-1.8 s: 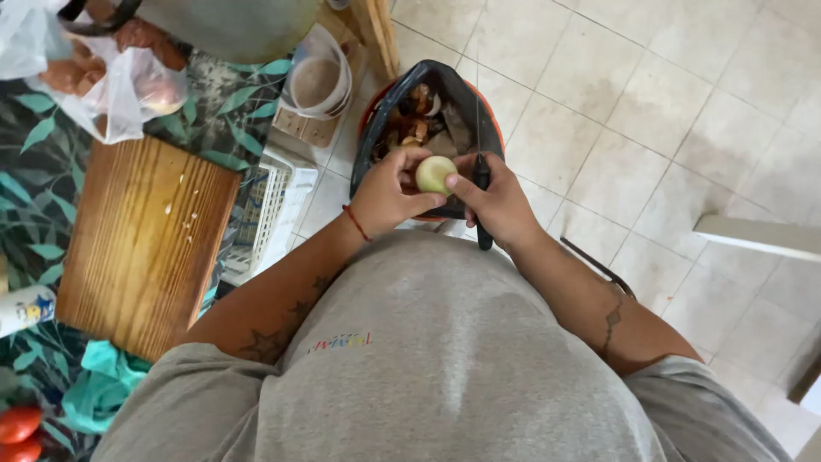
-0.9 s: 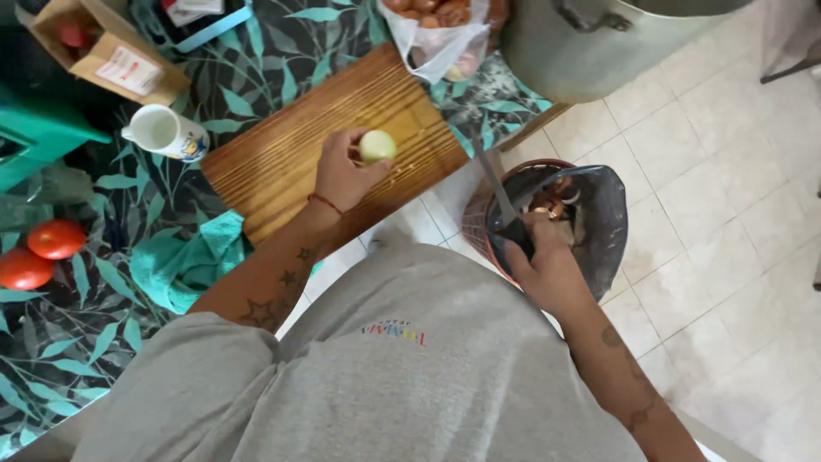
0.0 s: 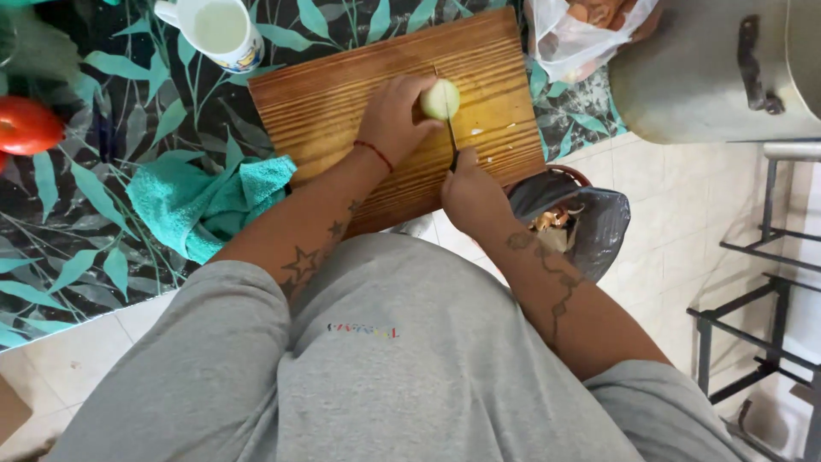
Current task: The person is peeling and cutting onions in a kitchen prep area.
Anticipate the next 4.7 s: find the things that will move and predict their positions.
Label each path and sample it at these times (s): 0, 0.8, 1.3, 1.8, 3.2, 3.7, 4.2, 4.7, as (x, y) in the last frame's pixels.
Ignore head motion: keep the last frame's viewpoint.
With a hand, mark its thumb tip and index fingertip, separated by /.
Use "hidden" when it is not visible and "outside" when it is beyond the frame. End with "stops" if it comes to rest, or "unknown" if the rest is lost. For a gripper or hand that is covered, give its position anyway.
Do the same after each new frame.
black-handled kitchen knife: (453, 141) (534, 246) (483, 218) (486, 206) (481, 232) (482, 232) (477, 210) (465, 217)
peeled onion: (440, 99) (462, 182) (475, 188) (475, 181) (447, 215) (444, 209) (449, 186) (455, 186)
left hand: (444, 126)/(435, 82) (452, 204)/(474, 166) (461, 204)/(483, 180) (462, 192)/(480, 174) (439, 237)/(456, 200) (438, 227)/(454, 200) (455, 214)/(437, 175) (466, 212)/(445, 176)
right hand: (450, 179)/(458, 175) (534, 277)/(544, 265) (493, 239)/(502, 237) (490, 233)/(505, 230) (484, 254)/(495, 253) (492, 261)/(501, 256) (478, 243)/(493, 239) (467, 247)/(476, 242)

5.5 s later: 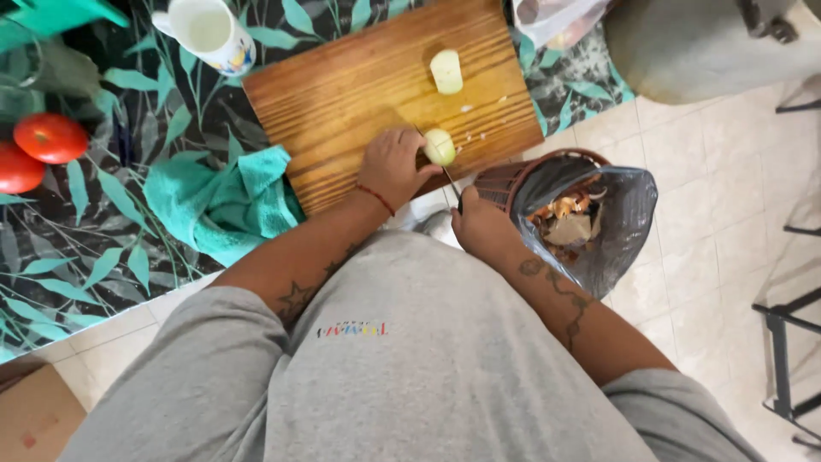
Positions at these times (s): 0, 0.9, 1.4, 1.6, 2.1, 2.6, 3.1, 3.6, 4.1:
black-handled kitchen knife: (452, 185) (584, 281) (623, 278) (614, 263) (516, 229) (447, 190) (444, 185) stops
peeled onion: (437, 146) (628, 70) hidden hidden hidden hidden hidden hidden hidden
peeled onion half: (446, 72) (446, 72) (446, 72) (454, 86) (387, 150) (419, 158) (425, 157) (421, 159) (416, 170)
left hand: (446, 172)/(420, 144) (638, 104)/(639, 86) (509, 77)/(492, 28) (456, 103)/(446, 60) (390, 169)/(388, 129) (418, 174)/(432, 147) (423, 164)/(429, 146) (422, 155)/(426, 154) (419, 162)/(419, 157)
right hand: (454, 212)/(467, 208) (565, 309)/(574, 316) (599, 304)/(611, 303) (598, 292)/(606, 288) (516, 261)/(529, 247) (456, 215)/(475, 211) stops

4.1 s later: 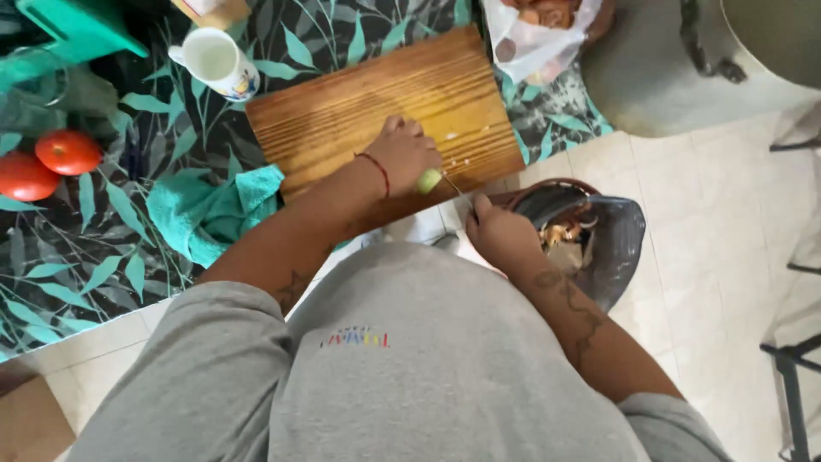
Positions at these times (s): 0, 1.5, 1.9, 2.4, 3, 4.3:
black-handled kitchen knife: (458, 191) (477, 179) (467, 181) (472, 172) (484, 179) (640, 355)
peeled onion half: (427, 180) (445, 156) (449, 148) (453, 144) (445, 143) hidden
left hand: (429, 172)/(430, 168) (459, 184)/(432, 149) (463, 174)/(437, 147) (469, 173)/(438, 140) (461, 172)/(437, 122) outside
right hand: (466, 217)/(481, 215) (479, 215)/(492, 209) (473, 215)/(484, 212) (475, 211)/(493, 206) (483, 220)/(501, 214) (626, 360)/(618, 361)

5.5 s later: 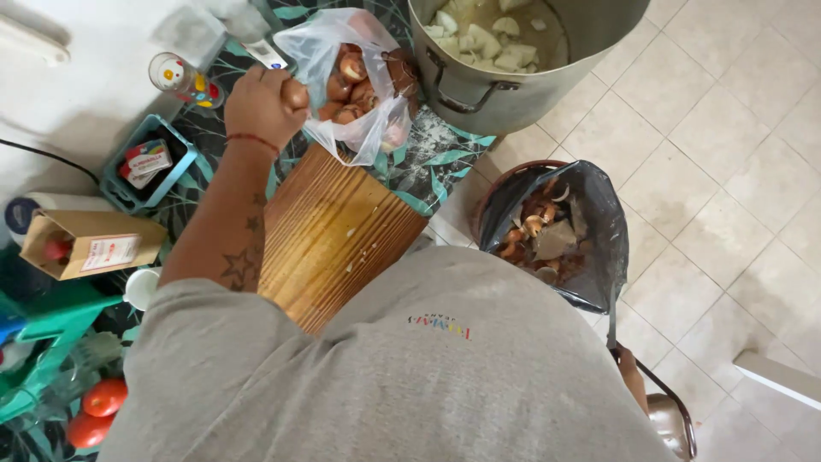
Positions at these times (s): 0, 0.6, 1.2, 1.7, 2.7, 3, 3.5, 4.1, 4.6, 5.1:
black-handled kitchen knife: (612, 331) (581, 299) (658, 289) (685, 269) (654, 254) (672, 266) (663, 279) (687, 275) (633, 246) (627, 246)
brown-skinned onion: (293, 95) (556, 313) (687, 305) (629, 257) (628, 253) (653, 282) (686, 293) (663, 271) (615, 246) (595, 235)
left hand: (304, 110)/(290, 83) (545, 341)/(576, 286) (667, 336)/(709, 284) (648, 271)/(633, 238) (623, 272)/(638, 229) (636, 307)/(667, 259) (673, 314)/(702, 278) (657, 292)/(680, 257) (612, 268)/(634, 226) (605, 238)/(602, 222)
right hand: (604, 352)/(607, 355) (555, 354)/(590, 302) (655, 324)/(660, 304) (688, 283)/(668, 299) (658, 282)/(639, 277) (638, 306)/(662, 285) (647, 304)/(655, 289) (688, 287)/(664, 294) (641, 272)/(635, 274) (617, 267)/(627, 272)

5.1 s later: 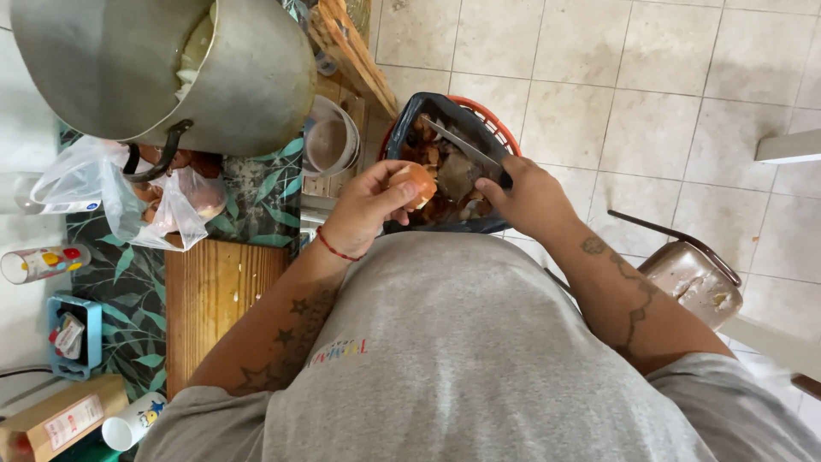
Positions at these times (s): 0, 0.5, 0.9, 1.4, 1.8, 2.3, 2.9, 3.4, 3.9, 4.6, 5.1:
black-handled kitchen knife: (480, 158) (460, 188) (460, 190) (466, 188) (475, 203) (481, 202) (480, 202) (485, 207) (521, 179) (489, 167) (496, 166)
brown-skinned onion: (412, 186) (424, 183) (430, 186) (420, 175) (382, 145) (403, 169) (405, 171) (420, 182) (439, 186) (453, 201) (457, 202)
left hand: (415, 186)/(417, 167) (440, 205)/(427, 154) (448, 210)/(421, 162) (439, 197)/(413, 148) (387, 147)/(384, 140) (427, 190)/(390, 131) (427, 190)/(396, 165) (433, 203)/(422, 169) (446, 211)/(433, 179) (451, 225)/(439, 205) (454, 228)/(436, 206)
right hand: (481, 184)/(501, 178) (469, 210)/(474, 206) (474, 216)/(482, 214) (476, 219)/(490, 221) (497, 235)/(508, 236) (503, 234)/(509, 229) (499, 235)/(507, 233) (503, 234)/(507, 228) (501, 213)/(493, 202) (456, 223)/(459, 177) (460, 222)/(464, 179)

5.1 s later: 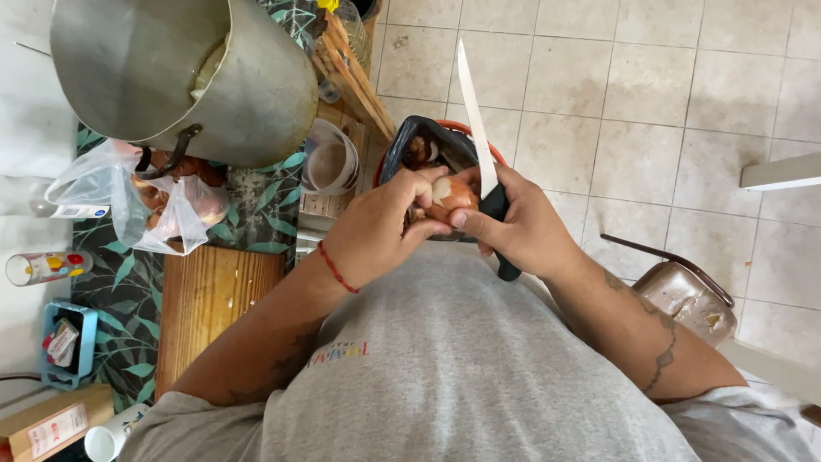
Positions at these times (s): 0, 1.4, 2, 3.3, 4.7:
black-handled kitchen knife: (486, 167) (509, 171) (520, 164) (524, 160) (526, 170)
brown-skinned onion: (450, 200) (473, 196) (481, 184) (480, 178) (487, 186)
left hand: (447, 226)/(430, 203) (433, 227)/(440, 215) (426, 184)/(422, 175) (476, 211)/(449, 186) (430, 184)/(435, 175)
right hand: (453, 219)/(457, 180) (490, 203)/(478, 177) (483, 194)/(490, 166) (483, 195)/(494, 164) (496, 192)/(498, 169)

